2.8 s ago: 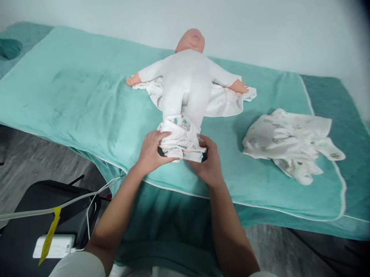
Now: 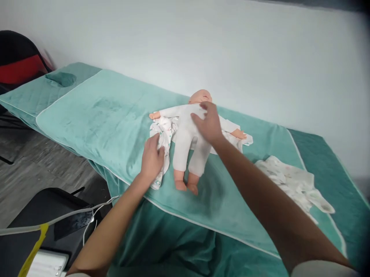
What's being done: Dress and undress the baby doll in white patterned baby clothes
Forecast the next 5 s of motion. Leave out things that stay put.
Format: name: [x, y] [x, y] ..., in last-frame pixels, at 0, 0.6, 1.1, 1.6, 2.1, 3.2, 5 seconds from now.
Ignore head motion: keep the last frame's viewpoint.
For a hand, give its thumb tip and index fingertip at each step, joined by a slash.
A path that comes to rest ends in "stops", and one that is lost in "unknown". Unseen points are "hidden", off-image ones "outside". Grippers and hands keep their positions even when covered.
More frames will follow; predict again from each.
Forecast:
baby doll: [192, 128] [189, 113] [149, 97] [145, 97] stops
white baby pants with teal print: [164, 142] [158, 136] [158, 136] [158, 136] [164, 153] [170, 241] [43, 263]
white baby shirt with teal print: [232, 142] [232, 142] [232, 142] [232, 142] [203, 136] [177, 183] [42, 236]
left hand: [163, 148]/[161, 136] [194, 126]/[189, 117] [143, 101]/[143, 101] [145, 121]/[145, 116] [185, 158]/[196, 153] [179, 211]/[164, 182] [73, 228]/[74, 215]

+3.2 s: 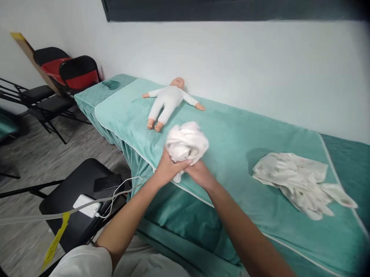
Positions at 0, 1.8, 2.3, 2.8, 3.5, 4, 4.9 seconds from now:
white baby pants with teal print: [182, 152] [92, 190] [93, 186] [104, 174] stops
white baby shirt with teal print: [190, 138] [91, 179] [91, 176] hidden hidden hidden hidden
white baby shirt with pale print: [286, 173] [286, 173] [286, 173] [286, 173] [284, 166] [288, 143] [226, 144]
left hand: [189, 161]/[180, 144] [106, 184]/[107, 177] [108, 184]/[108, 176] [134, 184]/[135, 177] [146, 193]/[147, 200] [272, 164]/[261, 150] [206, 151]/[206, 149]
right hand: [175, 162]/[174, 149] [204, 273]/[197, 247] unknown

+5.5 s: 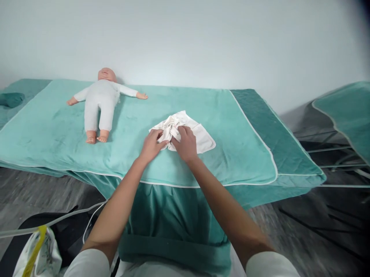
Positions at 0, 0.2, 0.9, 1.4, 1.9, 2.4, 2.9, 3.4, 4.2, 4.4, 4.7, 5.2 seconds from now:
white baby shirt with pale print: [182, 129] [171, 131] [161, 138] [151, 131] [154, 141] [150, 140] [144, 147] [174, 131] [166, 144] [163, 134] [164, 142] [155, 154]
white baby pants with pale print: hidden hidden hidden [181, 138] [239, 126] [217, 141] [226, 139] [252, 156] stops
left hand: [167, 141]/[164, 136] [146, 129]/[144, 128] [129, 116]/[128, 123] [103, 100]/[111, 115] [98, 107]/[103, 118] [105, 113]/[98, 112] [107, 106]/[99, 106] [167, 112]/[167, 103] [155, 119]/[159, 116] [152, 105]/[163, 98] [152, 100]/[159, 97] [160, 118]/[146, 123]
right hand: [174, 138]/[175, 129] [191, 133]/[187, 127] [172, 143]/[173, 125] [190, 126]/[188, 121] [262, 108]/[256, 104] [196, 143]/[195, 136] [225, 146]/[222, 140] [150, 149]/[144, 150] [174, 121]/[168, 111] [174, 107]/[164, 100] [170, 104]/[159, 101] [170, 127]/[165, 122]

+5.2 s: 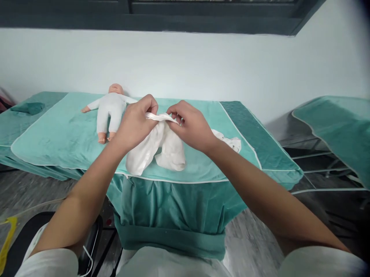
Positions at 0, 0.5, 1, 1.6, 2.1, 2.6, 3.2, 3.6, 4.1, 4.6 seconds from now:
white baby shirt with pale print: [159, 142] [160, 129] [174, 137] [171, 140] [163, 145] [165, 131] stops
left hand: [163, 114]/[154, 117] [134, 106]/[130, 112] [135, 128]/[136, 129] [126, 127]/[131, 122] [152, 134]/[152, 133] [156, 121]/[152, 112] [158, 118]/[153, 115] [156, 117]/[150, 112] [156, 118]/[151, 114] [159, 122]/[157, 116]
right hand: [170, 121]/[166, 118] [194, 117]/[184, 109] [210, 120]/[202, 112] [205, 127]/[199, 126] [166, 136]/[168, 133] [171, 121]/[176, 112] [170, 119]/[174, 114] [171, 118]/[176, 110] [172, 119]/[170, 115] [168, 121]/[171, 116]

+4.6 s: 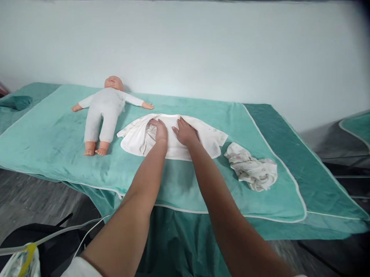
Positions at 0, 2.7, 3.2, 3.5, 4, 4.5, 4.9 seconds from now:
left hand: [163, 128]/[161, 119] [246, 258]/[243, 217] outside unknown

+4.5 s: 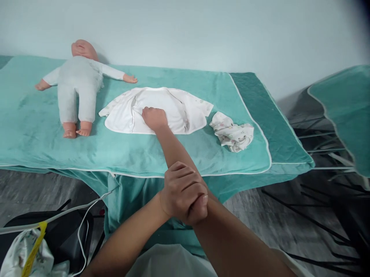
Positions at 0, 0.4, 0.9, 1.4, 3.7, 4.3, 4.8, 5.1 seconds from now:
baby doll: [80, 78] [80, 78] [80, 78] [80, 78] [82, 83] [92, 65] [158, 103] [158, 106]
left hand: [204, 196]/[203, 198] [200, 180]/[202, 182] [185, 136]/[181, 145] [145, 126]/[146, 128] [71, 87]/[81, 95] [93, 74]/[101, 80] [154, 109]/[155, 109] [145, 107]/[152, 112]
right hand: [145, 111]/[147, 113] [145, 111]/[147, 114] [146, 111]/[149, 114] [148, 117]/[151, 122] [88, 63]/[104, 68] unknown

